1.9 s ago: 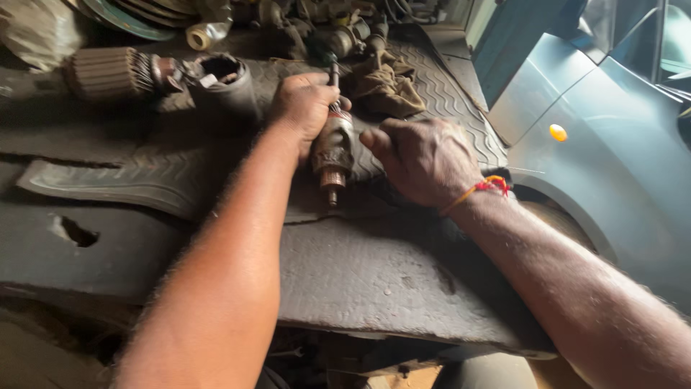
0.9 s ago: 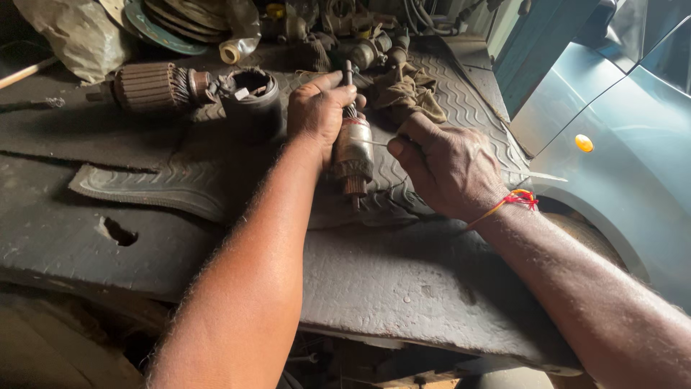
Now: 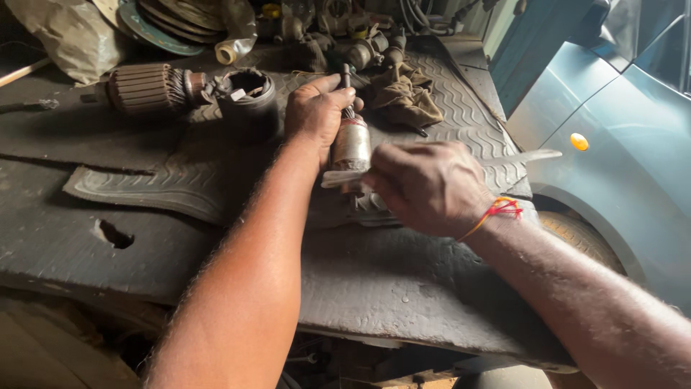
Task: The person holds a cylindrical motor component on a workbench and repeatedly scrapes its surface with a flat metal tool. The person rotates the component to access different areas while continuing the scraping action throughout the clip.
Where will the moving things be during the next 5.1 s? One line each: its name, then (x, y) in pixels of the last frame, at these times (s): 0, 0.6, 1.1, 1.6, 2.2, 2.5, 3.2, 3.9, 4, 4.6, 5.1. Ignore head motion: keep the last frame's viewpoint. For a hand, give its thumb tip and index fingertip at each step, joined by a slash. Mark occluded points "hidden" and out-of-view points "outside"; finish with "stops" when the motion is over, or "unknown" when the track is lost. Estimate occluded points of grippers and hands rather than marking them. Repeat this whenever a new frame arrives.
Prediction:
flat metal scraper blade: (352, 177) (383, 147) (357, 181) (376, 157) (377, 157) (377, 149) (379, 147) (379, 149) (356, 170) (376, 152) (349, 174)
left hand: (353, 92)/(352, 75) (353, 85)/(358, 78) (361, 100)/(353, 77) (346, 89)/(342, 72) (348, 95)/(346, 76) (345, 95)/(343, 78) (345, 95)/(342, 77) (345, 95)/(343, 78) (347, 94)/(341, 73) (347, 94)/(338, 71) (339, 86)/(344, 79)
right hand: (371, 177)/(387, 170) (399, 147)/(398, 130) (378, 181)/(394, 174) (389, 154)/(401, 151) (386, 155)/(401, 155) (384, 148)/(404, 155) (382, 147)/(397, 151) (382, 148)/(397, 152) (372, 168)/(386, 164) (390, 152)/(406, 152) (366, 175)/(386, 171)

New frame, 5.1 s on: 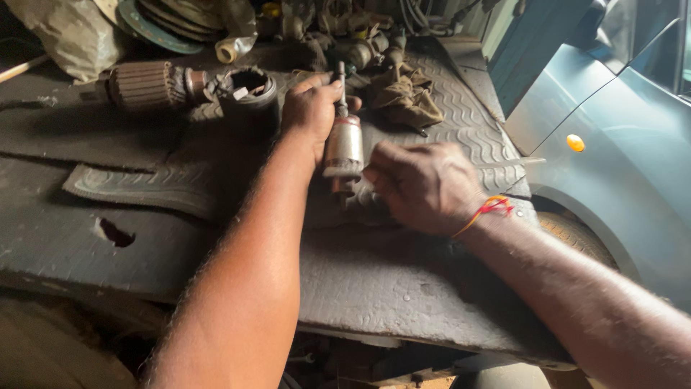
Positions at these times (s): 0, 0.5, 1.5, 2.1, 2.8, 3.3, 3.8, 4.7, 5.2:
flat metal scraper blade: (352, 172) (371, 160) (358, 171) (374, 156) (364, 165) (381, 147) (380, 153) (368, 159) (359, 164)
left hand: (342, 85)/(346, 78) (341, 83)/(344, 89) (347, 85)/(346, 81) (351, 86)/(350, 81) (350, 87)/(347, 79) (344, 85)/(347, 81) (340, 73)/(339, 65) (344, 80)/(345, 74) (345, 80)/(345, 72)
right hand: (369, 173)/(389, 170) (381, 156)/(397, 155) (380, 170)/(387, 168) (380, 156)/(395, 156) (378, 162)/(389, 163) (396, 146)/(413, 151) (398, 152)/(411, 153) (381, 158)/(397, 159) (378, 166)/(391, 163)

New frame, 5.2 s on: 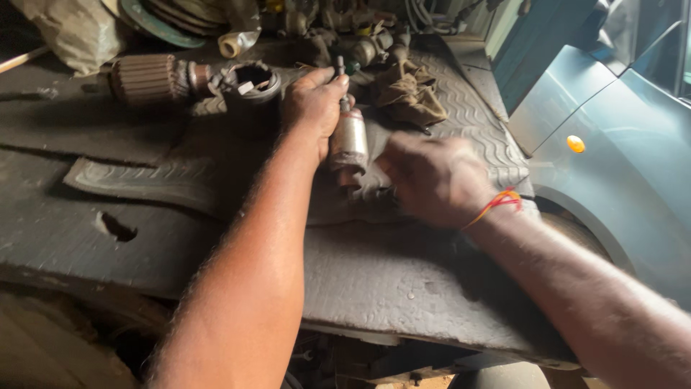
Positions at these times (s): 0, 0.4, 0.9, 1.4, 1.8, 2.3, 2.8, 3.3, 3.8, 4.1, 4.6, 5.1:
small silver motor armature: (349, 138) (348, 138) (351, 139) (347, 140) (350, 137) (353, 140) (351, 140) (352, 142) (349, 140) (354, 139) (359, 140) (363, 141)
flat metal scraper blade: (365, 161) (352, 174) (380, 147) (359, 170) (358, 167) (374, 155) (367, 161) (379, 143) (354, 169) (384, 139) (366, 166) (383, 144)
left hand: (350, 76)/(349, 68) (350, 76)/(351, 70) (349, 79)/(349, 72) (349, 78)/(350, 72) (351, 79)/(345, 66) (363, 99)/(356, 80) (363, 101)/(348, 73) (363, 102)/(355, 79) (364, 100)/(357, 80) (367, 103)/(364, 86) (380, 110)/(376, 88) (382, 112)/(350, 78)
right hand: (384, 163)/(397, 160) (376, 169)/(396, 168) (390, 148)/(401, 149) (378, 165)/(394, 162) (380, 167)/(395, 163) (387, 156)/(402, 157) (380, 158)/(397, 154) (389, 142)/(407, 149) (374, 165)/(381, 160) (400, 138)/(414, 141) (384, 164)/(401, 164) (395, 145)/(410, 149)

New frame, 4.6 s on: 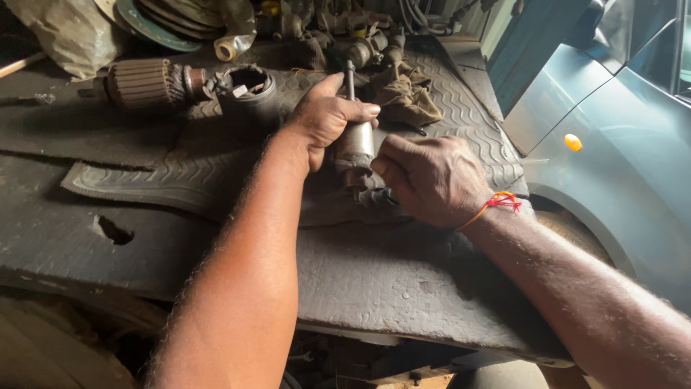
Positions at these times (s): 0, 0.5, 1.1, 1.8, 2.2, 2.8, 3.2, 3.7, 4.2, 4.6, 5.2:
small silver motor armature: (355, 140) (359, 141) (349, 137) (348, 137) (349, 136) (347, 137) (348, 137) (348, 140) (346, 138) (347, 139) (336, 138)
flat metal scraper blade: (362, 166) (379, 144) (375, 153) (363, 159) (369, 150) (358, 161) (365, 150) (348, 180) (357, 154) (366, 145) (343, 199)
left hand: (376, 110)/(372, 87) (378, 112)/(345, 78) (370, 93)/(346, 52) (364, 103)/(339, 65) (364, 104)/(343, 64) (365, 104)/(349, 65) (365, 105)/(339, 66) (366, 104)/(354, 68) (363, 103)/(347, 68) (358, 98)/(344, 72) (335, 77)/(339, 64)
right hand: (380, 164)/(397, 164) (391, 145)/(406, 149) (392, 152)/(405, 153) (378, 155)/(394, 154) (381, 151)/(396, 155) (371, 159)/(389, 161) (377, 150)/(398, 153) (368, 182)/(377, 169) (371, 157)/(392, 155) (378, 146)/(395, 145) (360, 198)/(372, 179)

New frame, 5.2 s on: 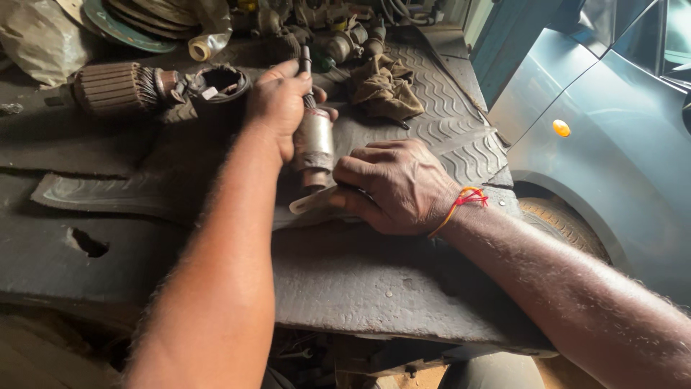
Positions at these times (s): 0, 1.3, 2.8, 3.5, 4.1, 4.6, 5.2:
flat metal scraper blade: (317, 200) (342, 148) (333, 157) (335, 153) (320, 168) (318, 170) (316, 174)
left hand: (307, 73)/(311, 60) (322, 87)/(323, 86) (318, 84)/(316, 82) (316, 84)/(313, 82) (315, 84)/(314, 80) (315, 83)/(314, 84) (314, 77)/(314, 78)
right hand: (335, 198)/(346, 177) (352, 147)/(366, 148) (345, 156)/(361, 153) (344, 155)/(363, 154) (336, 164)/(358, 161) (335, 167)/(360, 164) (334, 171)/(352, 167)

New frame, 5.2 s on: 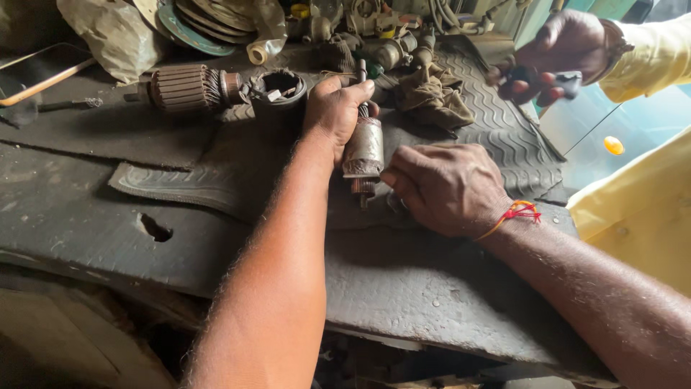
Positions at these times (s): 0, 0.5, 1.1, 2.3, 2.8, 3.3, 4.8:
small silver motor armature: (364, 144) (393, 137) (483, 101) hidden hidden (447, 116) (385, 142)
flat metal scraper blade: (371, 176) hidden hidden hidden hidden hidden (386, 173)
left hand: (372, 83)/(371, 84) (392, 82)/(379, 87) (497, 33)/(493, 46) (522, 29)/(521, 43) (497, 33)/(498, 46) (443, 53)/(448, 61) (381, 84)/(384, 87)
right hand: (390, 175)/(408, 172) (430, 153)/(448, 156) (508, 129)/(517, 141) (495, 128)/(499, 140) unknown

